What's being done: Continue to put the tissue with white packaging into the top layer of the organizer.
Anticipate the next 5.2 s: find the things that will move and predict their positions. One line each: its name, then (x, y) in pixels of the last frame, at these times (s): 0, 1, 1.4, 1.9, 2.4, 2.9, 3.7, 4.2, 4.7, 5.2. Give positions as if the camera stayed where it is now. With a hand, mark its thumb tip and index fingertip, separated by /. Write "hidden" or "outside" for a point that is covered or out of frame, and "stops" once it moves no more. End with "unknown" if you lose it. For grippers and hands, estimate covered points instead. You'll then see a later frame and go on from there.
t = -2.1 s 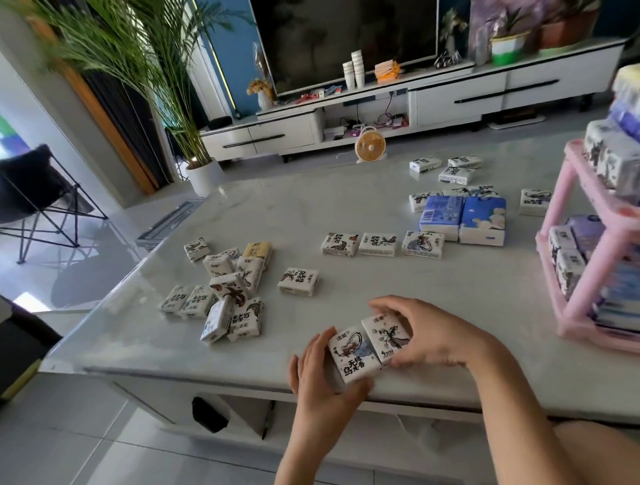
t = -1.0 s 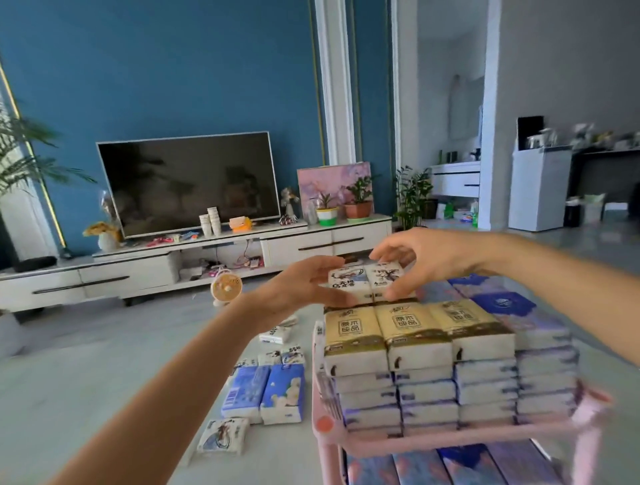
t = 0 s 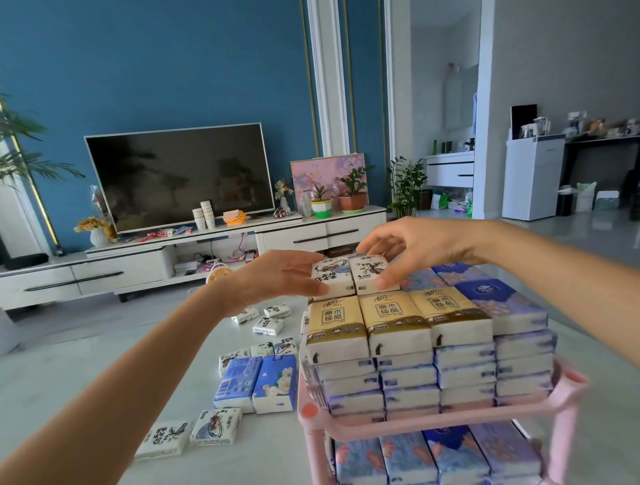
white tissue pack with flower print: outside outside outside outside outside outside outside outside outside (294, 325)
white tissue pack with black lettering: outside outside outside outside outside outside outside outside outside (386, 307)
left hand: (328, 287)/(331, 257) outside outside outside outside outside outside outside outside (351, 352)/(303, 270)
right hand: (369, 286)/(351, 255) outside outside outside outside outside outside outside outside (425, 387)/(364, 256)

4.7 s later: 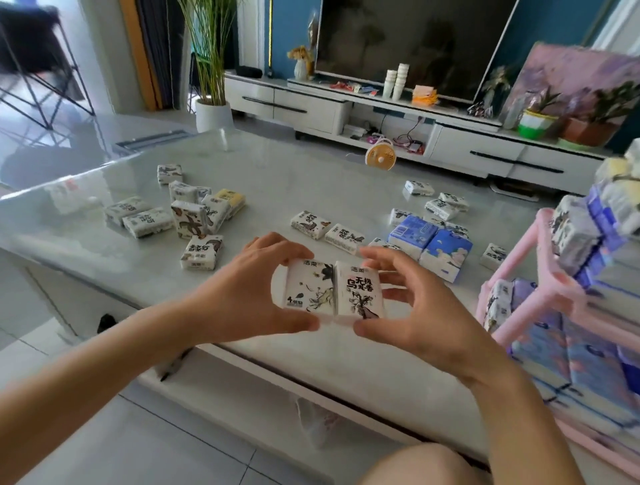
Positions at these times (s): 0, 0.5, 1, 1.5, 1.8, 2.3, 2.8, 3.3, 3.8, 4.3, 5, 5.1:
white tissue pack with flower print: (310, 288) outside outside outside stops
white tissue pack with black lettering: (359, 292) outside outside outside outside outside outside outside outside stops
left hand: (323, 326)/(325, 249) outside outside outside outside outside outside outside outside/(620, 116) (322, 227)/(320, 228) (261, 262)/(269, 263) (262, 257)/(269, 260)

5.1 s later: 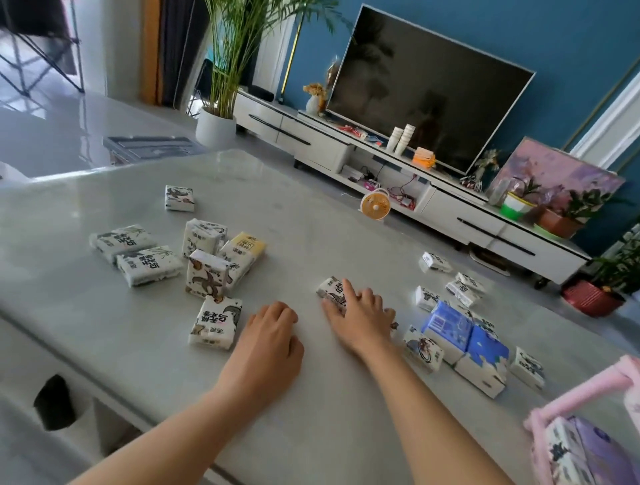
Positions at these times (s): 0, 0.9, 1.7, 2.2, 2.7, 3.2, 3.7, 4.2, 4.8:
white tissue pack with brown bird print: (334, 293) (314, 359) (360, 399) outside outside outside outside outside (466, 439)
white tissue pack with vase and lettering: hidden (380, 400) (423, 435) hidden outside outside outside outside outside
left hand: (291, 338)/(292, 337) (331, 386)/(325, 324) (377, 458)/(366, 367) outside outside outside outside outside (464, 438)/(462, 385)
right hand: (327, 296)/(347, 278) (365, 422)/(376, 384) (393, 468)/(417, 381) outside outside outside outside outside outside

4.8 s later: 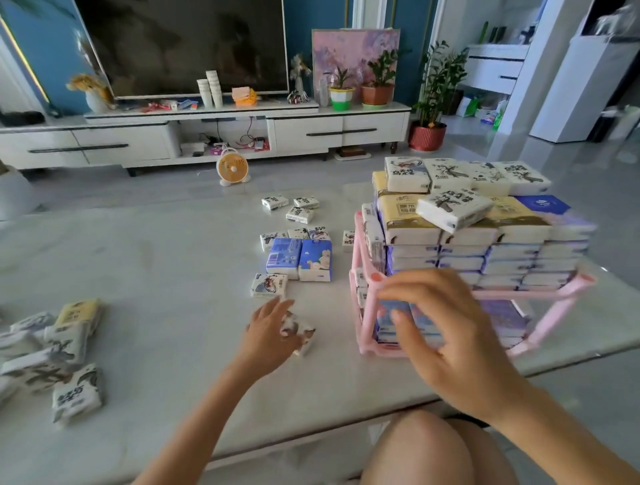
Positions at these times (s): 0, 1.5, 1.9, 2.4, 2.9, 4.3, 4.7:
white tissue pack with brown bird print: (297, 332) (417, 205) (419, 199) stops
white tissue pack with vase and lettering: (454, 209) (478, 200) (474, 196) (485, 189) hidden hidden hidden
white tissue pack with brown bird print: (77, 392) (77, 392) (77, 392) (77, 392) (77, 392) (128, 407) (246, 375)
white tissue pack with brown bird print: (38, 370) (38, 370) (38, 370) (38, 370) (38, 370) (92, 408) (170, 405)
left hand: (303, 329)/(293, 297) (424, 212)/(421, 195) (424, 209)/(426, 194) (428, 202)/(423, 182) (191, 377)/(194, 357) (107, 430)/(87, 404) (178, 427)/(153, 382)
right hand: (398, 302)/(382, 291) (470, 215)/(457, 188) (460, 212)/(451, 185) (473, 202)/(470, 170) (249, 364)/(240, 357) (120, 434)/(100, 368) (246, 370)/(242, 335)

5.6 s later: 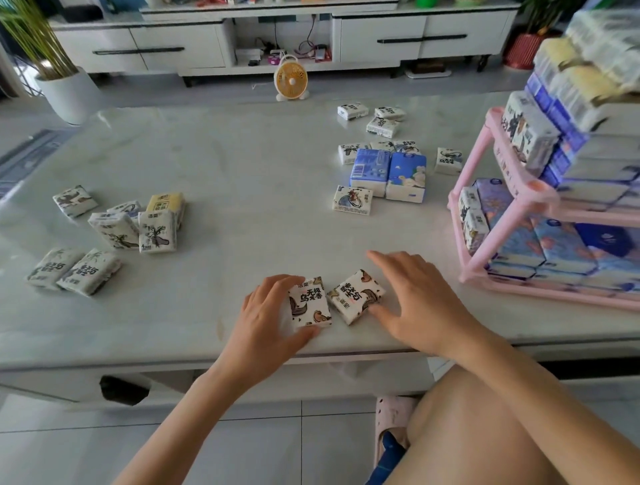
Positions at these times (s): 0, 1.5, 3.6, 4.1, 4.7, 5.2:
white tissue pack with brown bird print: (356, 296) outside outside outside outside hidden
white tissue pack with brown bird print: (309, 302) (622, 215) outside stops
left hand: (324, 327)/(307, 277) outside/(626, 161) (453, 83)/(438, 98) unknown
right hand: (361, 297)/(360, 254) outside outside outside outside (430, 226)/(412, 224)

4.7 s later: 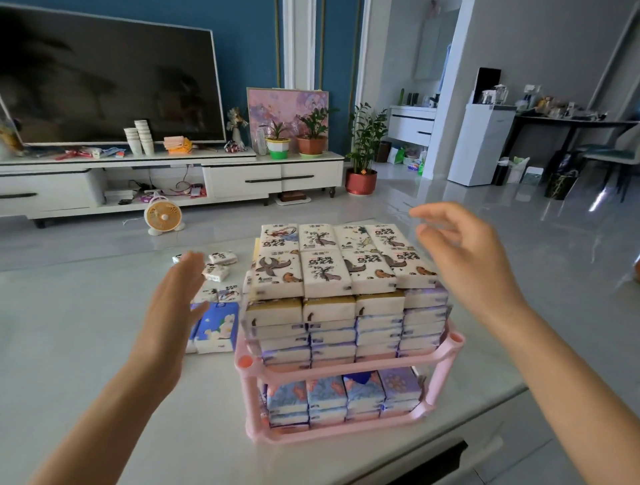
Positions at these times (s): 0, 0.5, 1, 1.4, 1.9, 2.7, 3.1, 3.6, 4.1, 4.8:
white tissue pack with blue figure print: hidden (74, 391) (140, 375) (92, 410) (112, 412) (66, 452) (44, 479) outside outside (322, 221)
white tissue pack with vase print: outside outside outside outside outside outside outside outside outside (277, 223)
left hand: (201, 253)/(212, 251) outside outside outside outside outside outside outside/(22, 448) outside (274, 241)/(285, 192)
right hand: (413, 222)/(405, 208) (100, 452)/(81, 455) (129, 385)/(139, 355) (40, 474)/(33, 440) (99, 433)/(142, 375) outside/(98, 411) outside/(77, 433) outside/(97, 429) outside/(18, 390) (321, 231)/(311, 202)

